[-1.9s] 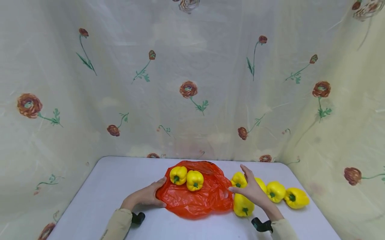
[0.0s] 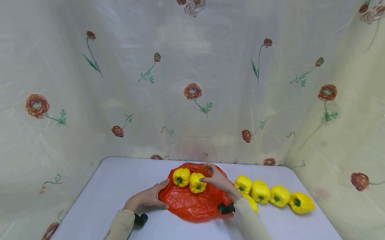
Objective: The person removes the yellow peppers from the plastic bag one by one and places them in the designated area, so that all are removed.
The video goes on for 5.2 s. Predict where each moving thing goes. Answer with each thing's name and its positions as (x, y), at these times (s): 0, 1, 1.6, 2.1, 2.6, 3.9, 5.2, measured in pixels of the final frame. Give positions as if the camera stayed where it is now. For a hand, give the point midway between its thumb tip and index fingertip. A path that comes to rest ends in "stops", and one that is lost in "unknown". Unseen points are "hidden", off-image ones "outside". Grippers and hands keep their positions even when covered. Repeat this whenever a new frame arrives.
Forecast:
yellow bell pepper: (197, 183) (197, 183) (196, 183) (197, 182) (197, 182) (210, 182) (265, 198)
right hand: (205, 168) (202, 174) (201, 177) (201, 176) (202, 175) (214, 176) (264, 191)

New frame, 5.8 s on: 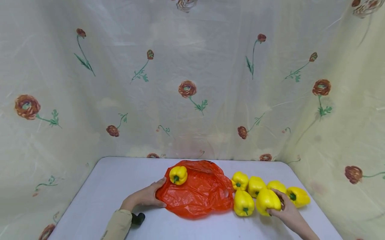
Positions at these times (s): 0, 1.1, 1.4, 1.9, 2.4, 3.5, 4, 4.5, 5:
yellow bell pepper: (268, 202) (264, 209) stops
right hand: (268, 193) (264, 199) (264, 198) (264, 194) (265, 187) (240, 167) (220, 164) (205, 161) (195, 163)

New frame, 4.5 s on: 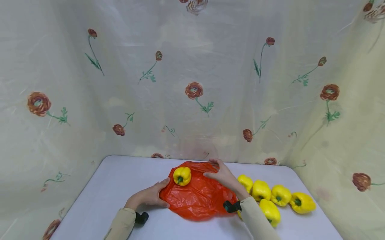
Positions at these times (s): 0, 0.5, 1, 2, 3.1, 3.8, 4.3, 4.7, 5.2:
yellow bell pepper: (182, 176) (182, 176) (182, 176) (182, 177) (183, 178) (184, 177) (189, 178) (198, 182) (210, 186)
right hand: (209, 163) (199, 164) (192, 165) (190, 169) (190, 172) (191, 171) (196, 172) (204, 175) (215, 179)

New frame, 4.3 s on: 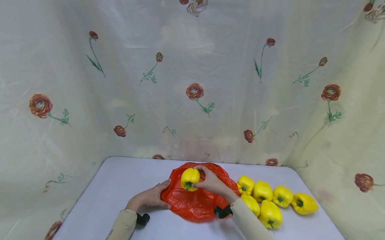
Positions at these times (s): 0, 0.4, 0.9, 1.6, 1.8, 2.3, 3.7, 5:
yellow bell pepper: (190, 179) (199, 183) (211, 187) (232, 193) (241, 196) (265, 203) (298, 221) hidden
right hand: (197, 173) (205, 176) (216, 180) (236, 185) (245, 189) (267, 196) (298, 211) unknown

